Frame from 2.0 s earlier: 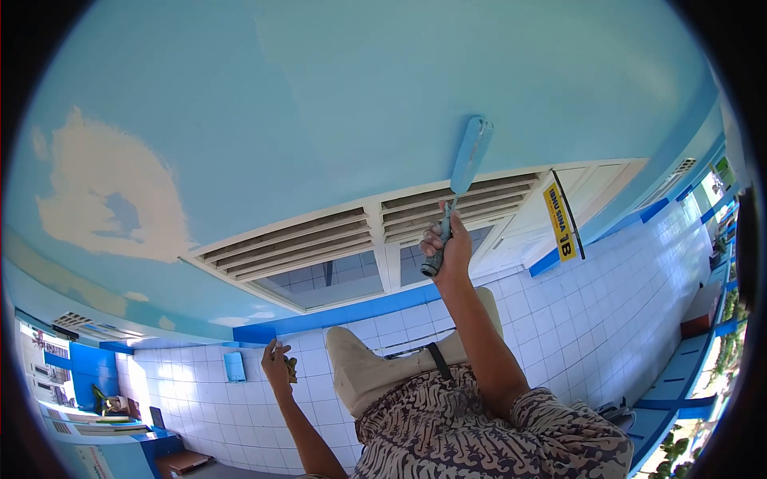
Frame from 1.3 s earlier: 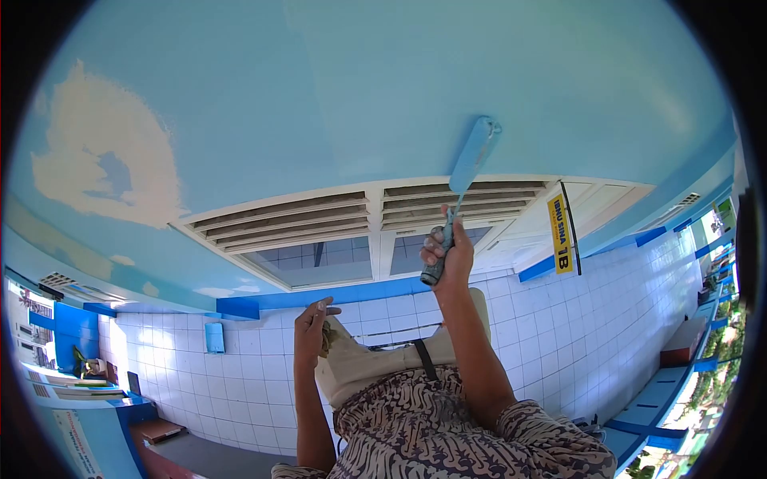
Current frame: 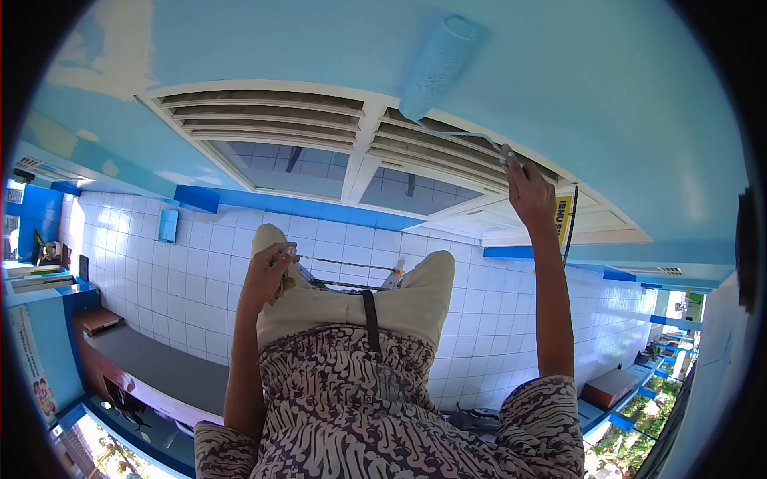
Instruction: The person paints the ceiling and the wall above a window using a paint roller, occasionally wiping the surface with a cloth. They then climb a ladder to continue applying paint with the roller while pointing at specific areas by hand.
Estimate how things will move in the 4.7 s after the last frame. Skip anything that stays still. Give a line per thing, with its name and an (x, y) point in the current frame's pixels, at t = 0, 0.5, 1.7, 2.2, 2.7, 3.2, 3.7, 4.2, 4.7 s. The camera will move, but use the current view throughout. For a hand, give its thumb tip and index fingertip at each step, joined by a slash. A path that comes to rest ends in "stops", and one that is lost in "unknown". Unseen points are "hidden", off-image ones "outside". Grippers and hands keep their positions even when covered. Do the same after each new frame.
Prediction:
blue paint roller: (436, 69) (511, 108) (484, 95) (477, 96) (506, 111) (522, 123) (501, 110) (519, 125) (512, 120)
crumpled olive-yellow cloth: (285, 283) (291, 286) (281, 148) (283, 138) stops
left hand: (289, 251)/(293, 249) (295, 254)/(299, 253) (279, 133)/(291, 100) (282, 122)/(292, 100) stops
right hand: (511, 170)/(511, 150) (545, 203)/(548, 186) (525, 198)/(528, 182) (511, 200)/(516, 182) (528, 210)/(532, 191) (540, 220)/(546, 205) (520, 212)/(527, 194) (526, 221)/(534, 205) (515, 218)/(524, 201)

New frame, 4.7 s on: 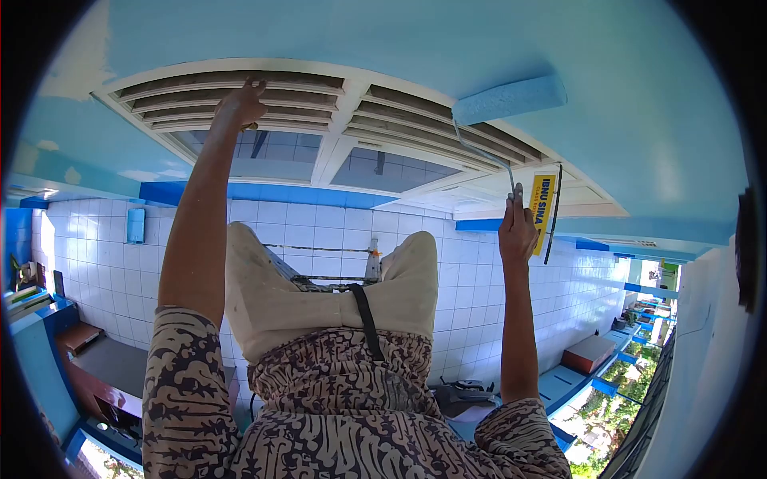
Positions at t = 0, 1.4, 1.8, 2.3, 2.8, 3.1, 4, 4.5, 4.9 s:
blue paint roller: (507, 102) (440, 49) (463, 78) (407, 42) (392, 38) (447, 65) (402, 47) (440, 65) (396, 41)
right hand: (509, 201)/(518, 184) (478, 172)/(482, 150) (490, 189)/(494, 168) (455, 161)/(457, 139) (449, 159)/(450, 133) (478, 178)/(482, 156) (444, 171)/(447, 148) (465, 182)/(469, 159) (449, 167)/(453, 142)

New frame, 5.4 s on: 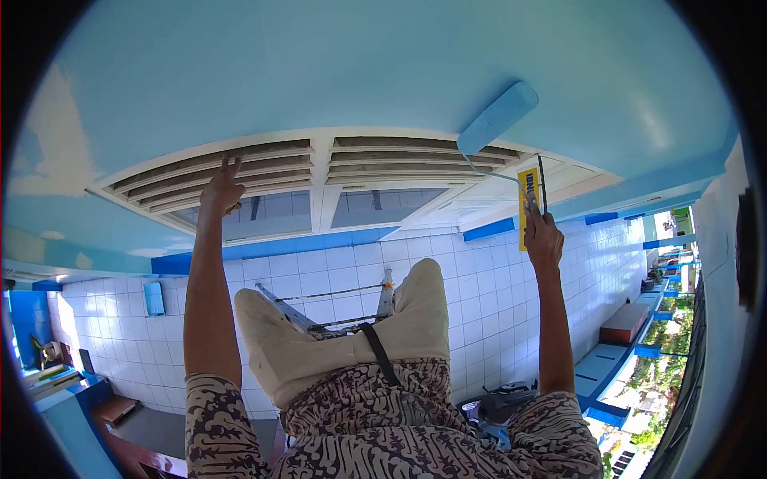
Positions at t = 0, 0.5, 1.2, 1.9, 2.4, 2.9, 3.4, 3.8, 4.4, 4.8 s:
blue paint roller: (496, 120) (577, 142) (529, 195) (464, 174) (315, 60) (201, 39) hidden hidden hidden hidden
crumpled olive-yellow cloth: (234, 207) (231, 207) (229, 210) (277, 233) (272, 334) (259, 309) (160, 238) (182, 235) (216, 295) hidden
left hand: (237, 192)/(237, 154) (237, 192)/(236, 154) (243, 193)/(237, 154) (286, 214)/(279, 198) (271, 294)/(276, 280) (232, 267)/(231, 239) (120, 168)/(111, 120) (142, 177)/(176, 180) (178, 248)/(208, 253) unknown
right hand: (528, 214)/(531, 199) (575, 222)/(581, 211) (497, 280)/(500, 270) (439, 300)/(445, 292) (385, 298)/(354, 288) (235, 192)/(233, 213) (110, 23)/(117, 87) (106, 51)/(116, 110) (143, 149)/(155, 196) unknown

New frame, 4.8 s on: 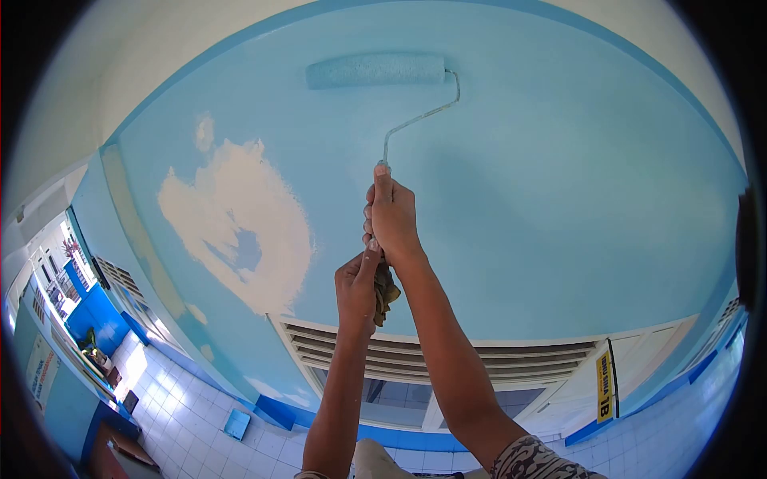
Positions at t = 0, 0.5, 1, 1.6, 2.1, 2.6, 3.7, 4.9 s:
blue paint roller: (378, 71) (380, 72) (379, 66) (388, 279) (391, 314) (398, 235) (403, 243) (410, 245)
crumpled olive-yellow cloth: (385, 291) (393, 295) (386, 287) (387, 427) (383, 446) (389, 406) (391, 423) (391, 435)
left hand: (371, 243)/(389, 265) (379, 238)/(395, 260) (375, 239)/(390, 260) (384, 402)/(393, 412) (381, 421)/(389, 430) (387, 380)/(394, 392) (385, 394)/(397, 404) (384, 405)/(396, 414)
right hand: (380, 165)/(373, 202) (385, 160)/(380, 198) (382, 161)/(376, 198) (392, 360)/(385, 378) (389, 383)/(382, 400) (398, 331)/(388, 350) (403, 334)/(391, 355) (411, 336)/(397, 356)

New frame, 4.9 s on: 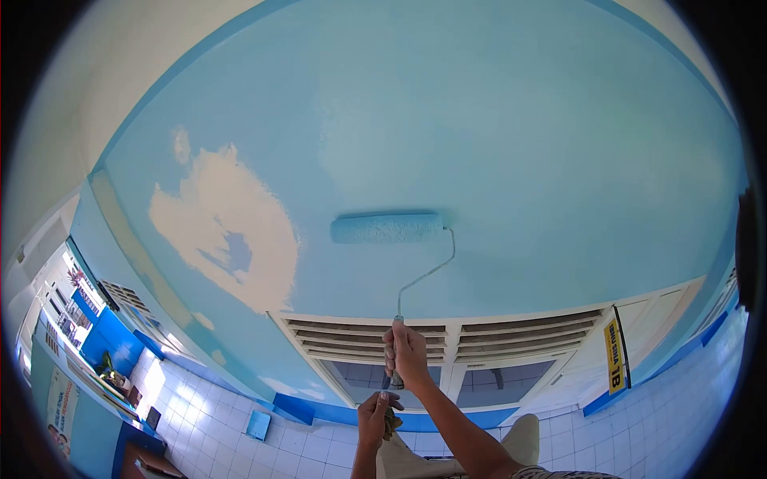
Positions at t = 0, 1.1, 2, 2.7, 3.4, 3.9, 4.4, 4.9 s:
blue paint roller: (388, 228) (383, 200) (371, 285) (407, 296) (397, 298) (376, 298) (370, 301) (434, 303)
crumpled olive-yellow cloth: (392, 422) (387, 432) (398, 436) (359, 362) hidden hidden hidden hidden
left hand: (382, 392)/(395, 400) (382, 402)/(394, 410) (393, 408)/(403, 415) (357, 349)/(346, 328) (344, 353)/(341, 329) (342, 354)/(342, 331) (343, 347)/(343, 328) (341, 345)/(343, 328)
right hand: (398, 320)/(387, 341) (402, 297)/(390, 317) (431, 330)/(443, 334) (465, 336)/(478, 337) (446, 340)/(460, 343) (429, 343)/(440, 344) (423, 346)/(435, 348) (476, 353)/(487, 355)

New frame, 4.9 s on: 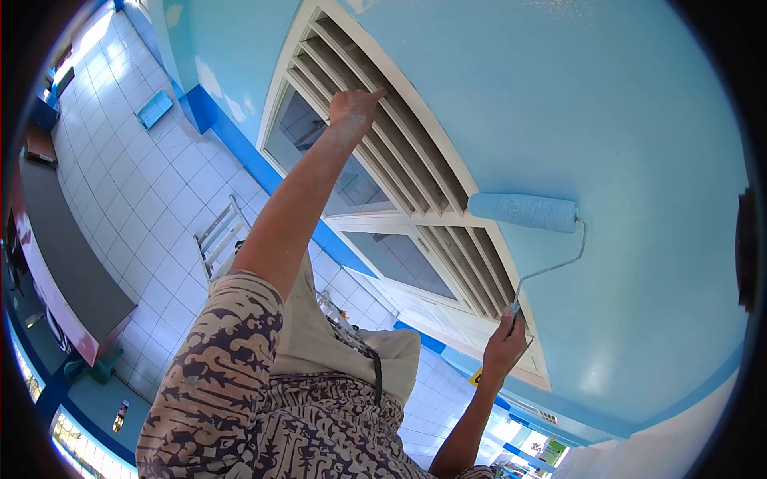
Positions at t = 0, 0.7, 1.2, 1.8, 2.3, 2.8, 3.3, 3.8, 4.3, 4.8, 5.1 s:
blue paint roller: (524, 212) (526, 219) (501, 152) (534, 102) (510, 84) hidden (556, 53) (608, 37) hidden hidden hidden
crumpled olive-yellow cloth: hidden hidden hidden hidden hidden hidden hidden hidden (348, 230) (357, 283) (394, 282)
left hand: (361, 107)/(383, 90) (365, 109)/(384, 92) (362, 109)/(384, 92) (360, 115)/(383, 92) (357, 114)/(381, 94) (354, 116)/(379, 93) (357, 116)/(381, 90) (361, 153)/(368, 121) (407, 165)/(403, 177) (415, 225)/(409, 223) (466, 214)/(456, 203)
right hand: (509, 308)/(506, 312) (504, 311)/(500, 314) (488, 269)/(485, 276) (484, 218)/(465, 228) (428, 173)/(400, 181) (646, 73)/(598, 59) (455, 133)/(419, 144) (500, 99)/(452, 108) unknown

